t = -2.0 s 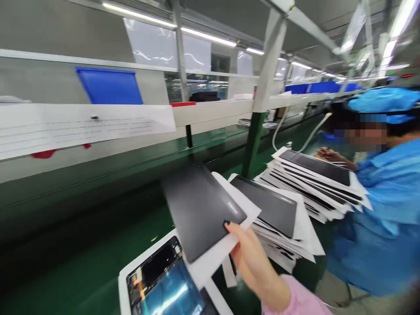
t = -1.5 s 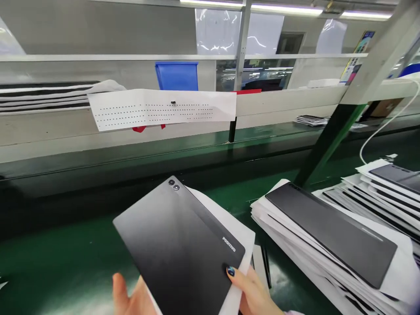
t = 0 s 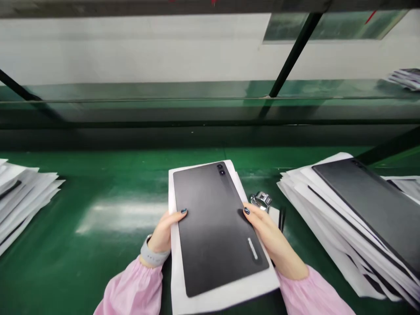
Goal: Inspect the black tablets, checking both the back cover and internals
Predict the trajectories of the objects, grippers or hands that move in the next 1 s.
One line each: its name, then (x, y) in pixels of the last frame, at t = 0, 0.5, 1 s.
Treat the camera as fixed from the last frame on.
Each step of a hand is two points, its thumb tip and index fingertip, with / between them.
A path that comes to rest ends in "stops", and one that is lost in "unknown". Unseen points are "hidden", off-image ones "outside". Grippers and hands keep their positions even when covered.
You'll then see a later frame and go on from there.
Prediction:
left hand: (190, 213)/(188, 212) (188, 206)/(195, 206) (186, 208)/(194, 208)

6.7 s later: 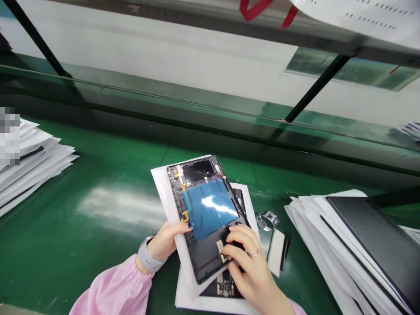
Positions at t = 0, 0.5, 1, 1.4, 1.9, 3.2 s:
black tablet: (203, 214) (204, 213) (214, 231) (217, 230) (221, 234) (226, 246)
white foam sheet: (175, 219) (169, 220) (169, 232) (172, 241) (177, 244) (178, 245)
left hand: (196, 225)/(196, 227) (185, 224)/(189, 221) unknown
right hand: (238, 251)/(223, 252) (245, 258)/(240, 235) (254, 237)/(244, 220) (254, 232)/(247, 209) (250, 232)/(239, 227) (258, 260)/(252, 249)

